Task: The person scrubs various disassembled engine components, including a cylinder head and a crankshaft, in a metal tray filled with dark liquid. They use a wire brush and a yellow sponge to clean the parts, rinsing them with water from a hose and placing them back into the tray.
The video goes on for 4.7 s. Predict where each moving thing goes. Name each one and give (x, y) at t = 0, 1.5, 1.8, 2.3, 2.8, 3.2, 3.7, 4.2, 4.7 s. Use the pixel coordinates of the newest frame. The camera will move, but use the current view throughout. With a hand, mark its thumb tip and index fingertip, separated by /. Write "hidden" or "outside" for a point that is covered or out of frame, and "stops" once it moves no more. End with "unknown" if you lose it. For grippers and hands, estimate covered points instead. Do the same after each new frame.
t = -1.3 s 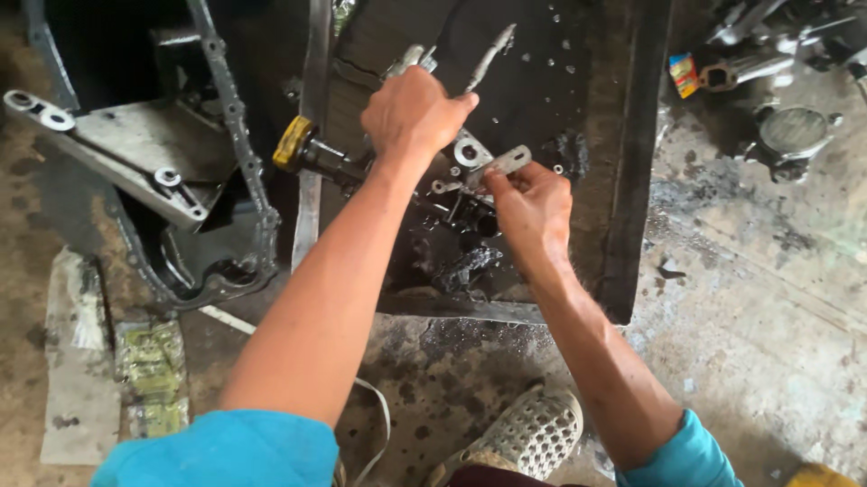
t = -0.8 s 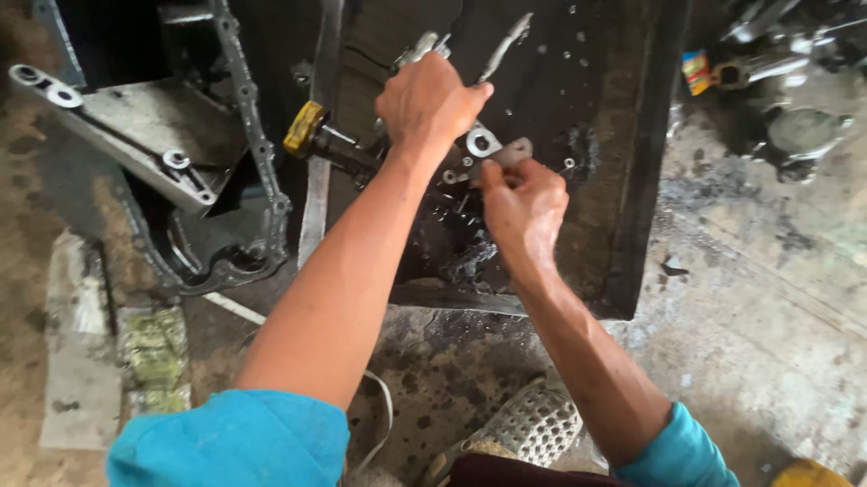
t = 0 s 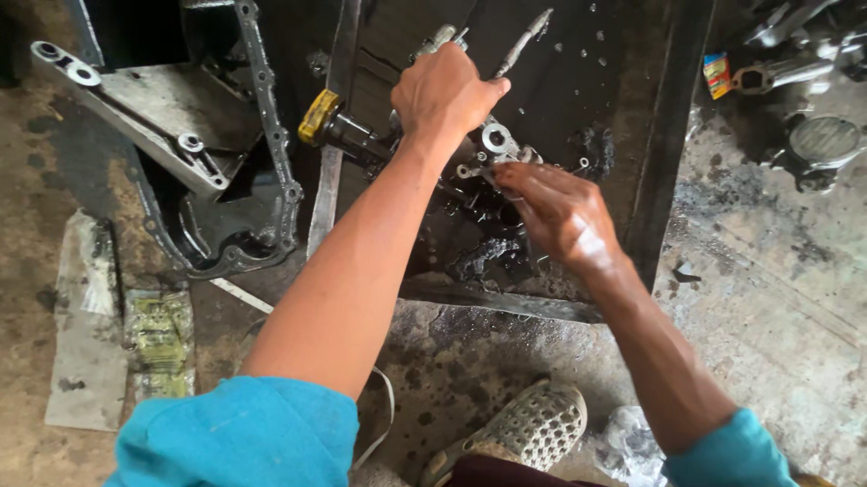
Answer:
flat metal scraper blade: (493, 176) (495, 138) (484, 149) (521, 166) (518, 156) (497, 146) (508, 154) (524, 169) (529, 170)
right hand: (507, 191)/(500, 176) (491, 143)/(496, 151) (481, 155)/(478, 154) (511, 166)/(508, 155) (507, 165)/(508, 152) (500, 162)/(508, 156) (502, 166)/(507, 157) (519, 169)/(513, 162) (538, 172)/(533, 171)

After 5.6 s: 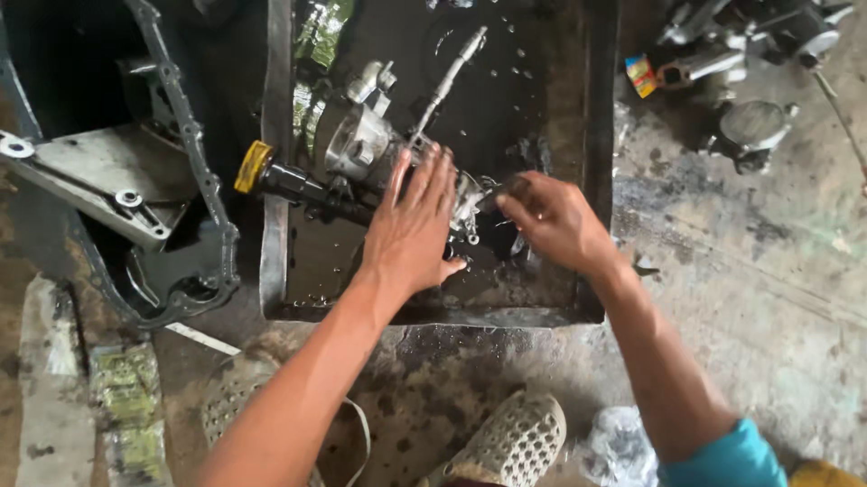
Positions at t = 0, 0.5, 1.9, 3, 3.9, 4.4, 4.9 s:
metal oil filter housing with yellow-capped black tube: (393, 176) (388, 167) (403, 151) (447, 149) (448, 150) stops
flat metal scraper blade: (496, 193) (493, 158) (476, 135) (490, 131) (503, 127) (496, 121) (489, 120)
left hand: (459, 265)/(448, 156) (473, 245)/(430, 155) (446, 162)/(370, 110) (445, 78)/(422, 82) (438, 81)/(414, 88) stops
right hand: (501, 194)/(508, 195) (486, 163)/(492, 175) (476, 142)/(473, 123) (503, 143)/(497, 124) (494, 118)/(504, 111) (485, 116)/(489, 108) (474, 119)/(483, 109)

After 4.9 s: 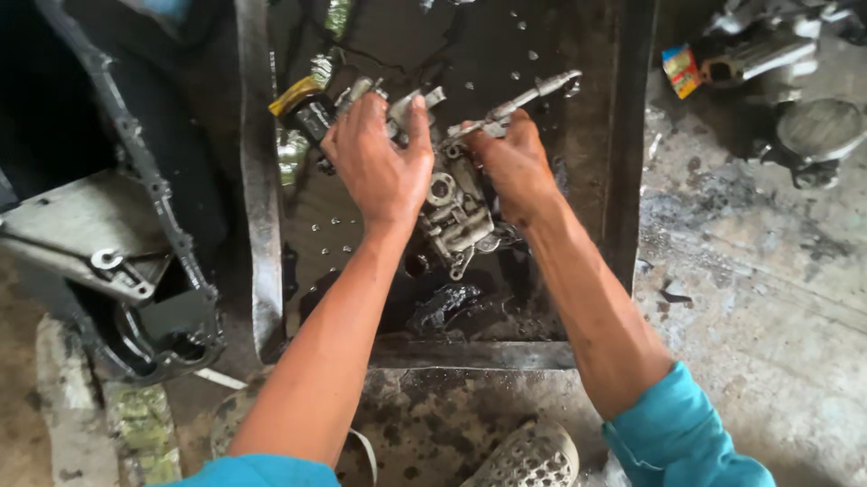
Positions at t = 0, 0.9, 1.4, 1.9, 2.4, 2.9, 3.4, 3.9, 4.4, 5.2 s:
metal oil filter housing with yellow-capped black tube: (431, 185) (430, 181) (429, 179) (427, 178) (434, 183) (422, 176) (425, 174) (428, 180) (412, 179) (420, 167)
flat metal scraper blade: (488, 130) (509, 120) (495, 141) hidden hidden hidden (496, 197) (511, 225) (523, 225) (516, 220)
left hand: (417, 102)/(389, 108) (419, 101)/(392, 113) (418, 95)/(392, 105) (419, 94)/(391, 102) (420, 96)/(391, 103) (413, 94)/(385, 105) (413, 91)/(386, 103) (416, 93)/(386, 98) (485, 225)/(455, 138) (485, 227)/(453, 132)
right hand: (468, 131)/(481, 115) (491, 123)/(509, 101) (483, 140)/(503, 113) (480, 159)/(473, 140) (486, 160)/(483, 145) (497, 197)/(494, 190) (495, 197)/(488, 187) (504, 231)/(500, 224) (515, 227)/(519, 230) (510, 221)/(515, 222)

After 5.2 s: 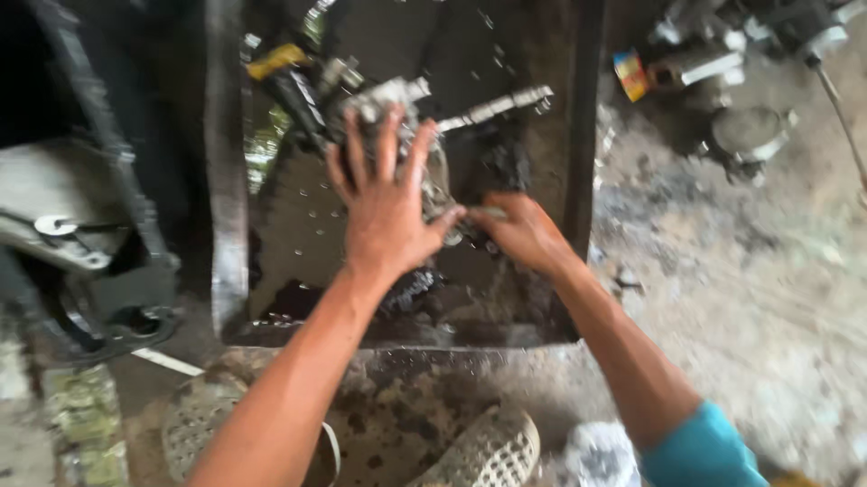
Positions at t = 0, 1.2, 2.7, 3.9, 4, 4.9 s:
metal oil filter housing with yellow-capped black tube: (393, 156) (387, 151) (404, 187) stops
flat metal scraper blade: (485, 212) (503, 255) (531, 179) hidden hidden (545, 173)
left hand: (456, 215)/(424, 122) (423, 244)/(476, 203) (491, 224)/(501, 166) (489, 220)/(500, 163) (489, 222)/(499, 166) (490, 226)/(501, 170)
right hand: (479, 213)/(484, 215) (508, 275)/(509, 268) (526, 174)/(522, 184) (521, 183)/(524, 178) (524, 178)/(526, 179) (528, 174)/(521, 190)

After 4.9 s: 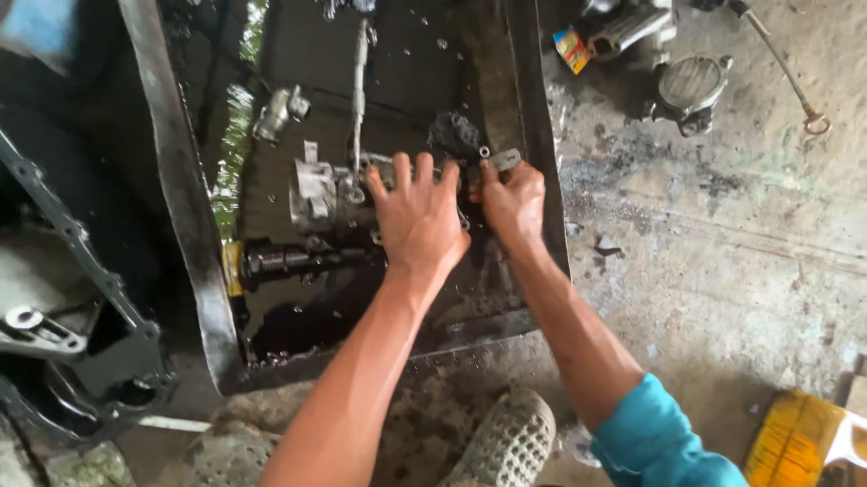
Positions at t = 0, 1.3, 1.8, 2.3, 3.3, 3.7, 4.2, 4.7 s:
metal oil filter housing with yellow-capped black tube: (359, 203) (379, 184) (346, 41) (357, 51) (454, 79) (438, 94) (391, 118) (292, 179)
dark steel wool scrubber: (454, 134) (480, 106) (474, 187) (422, 29) (522, 62) (516, 92) (498, 148) (431, 201)
left hand: (453, 225)/(451, 168) (389, 260)/(431, 116) (445, 156)/outside (475, 127)/outside (491, 142)/(436, 6) (481, 140)/(431, 35) (464, 206)/outside outside/(260, 141)
right hand: (483, 166)/(481, 183) (446, 157)/(449, 94) (493, 198)/(476, 139) (496, 66)/outside (516, 90)/(551, 43) (512, 104)/(545, 18) (495, 134)/(494, 100) (454, 212)/(429, 168)

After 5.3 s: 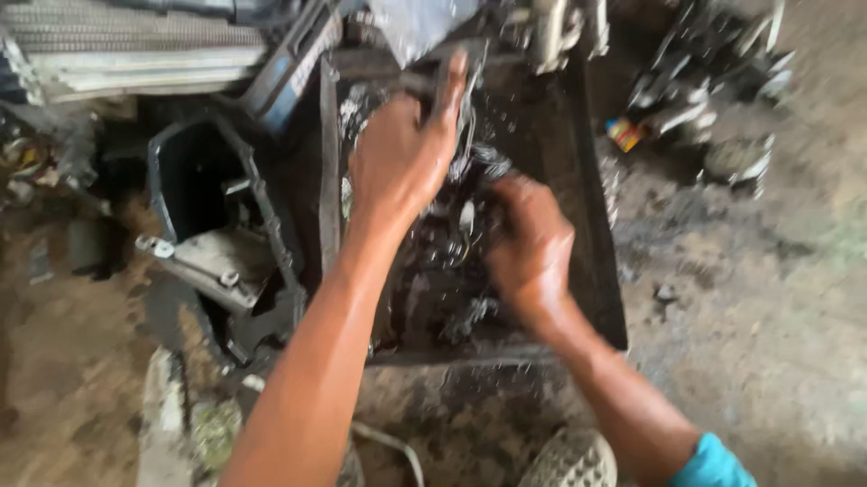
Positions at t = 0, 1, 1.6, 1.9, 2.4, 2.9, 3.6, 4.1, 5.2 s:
metal oil filter housing with yellow-capped black tube: (454, 156) (445, 187) (440, 178) (450, 181) (426, 192) (438, 179) (445, 173) (447, 175) (396, 204)
dark steel wool scrubber: (493, 189) (525, 176) (454, 159) (530, 148) (532, 220) (445, 224) (458, 216) (467, 208) (507, 169)
left hand: (450, 76)/(432, 146) (421, 146)/(412, 155) (438, 144)/(420, 161) (419, 127)/(404, 154) (365, 127)/(375, 161) (374, 120)/(391, 184) (407, 114)/(409, 164) (414, 119)/(420, 178) (289, 151)/(357, 178)
right hand: (504, 214)/(503, 180) (528, 195)/(521, 162) (482, 177)/(458, 145) (547, 169)/(536, 139) (531, 254)/(528, 219) (437, 237)/(438, 202) (465, 265)/(443, 212) (461, 281)/(443, 218) (509, 207)/(503, 171)

